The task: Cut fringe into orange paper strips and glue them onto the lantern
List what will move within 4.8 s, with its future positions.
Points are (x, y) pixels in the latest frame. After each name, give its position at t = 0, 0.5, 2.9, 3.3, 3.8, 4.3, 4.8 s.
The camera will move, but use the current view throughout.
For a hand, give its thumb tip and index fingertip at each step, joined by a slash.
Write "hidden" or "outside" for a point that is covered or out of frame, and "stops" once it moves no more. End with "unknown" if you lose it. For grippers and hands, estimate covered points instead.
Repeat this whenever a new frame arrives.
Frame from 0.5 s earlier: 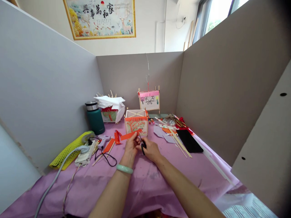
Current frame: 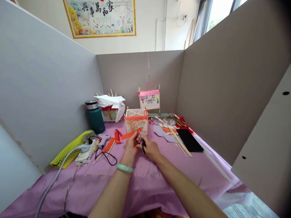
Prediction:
orange paper strip: (132, 134) (132, 133) (137, 132) (136, 133) (136, 132) (138, 132) (140, 132)

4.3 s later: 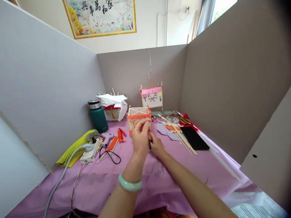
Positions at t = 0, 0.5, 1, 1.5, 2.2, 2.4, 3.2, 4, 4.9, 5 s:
orange paper strip: (141, 131) (143, 130) (136, 132) (135, 133) stops
left hand: (150, 123)/(150, 123) (134, 127)/(135, 130) (142, 127)/(141, 130) (143, 129)/(141, 134) (144, 131)/(141, 133) (144, 131)/(141, 133) (140, 129)/(139, 131) stops

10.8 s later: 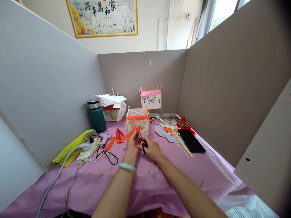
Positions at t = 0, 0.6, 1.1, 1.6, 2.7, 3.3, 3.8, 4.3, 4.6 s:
left hand: (137, 130)/(136, 131) (133, 130)/(132, 131) (140, 131)/(139, 134) (141, 132)/(139, 136) (142, 132)/(140, 135) (140, 131)/(138, 134) stops

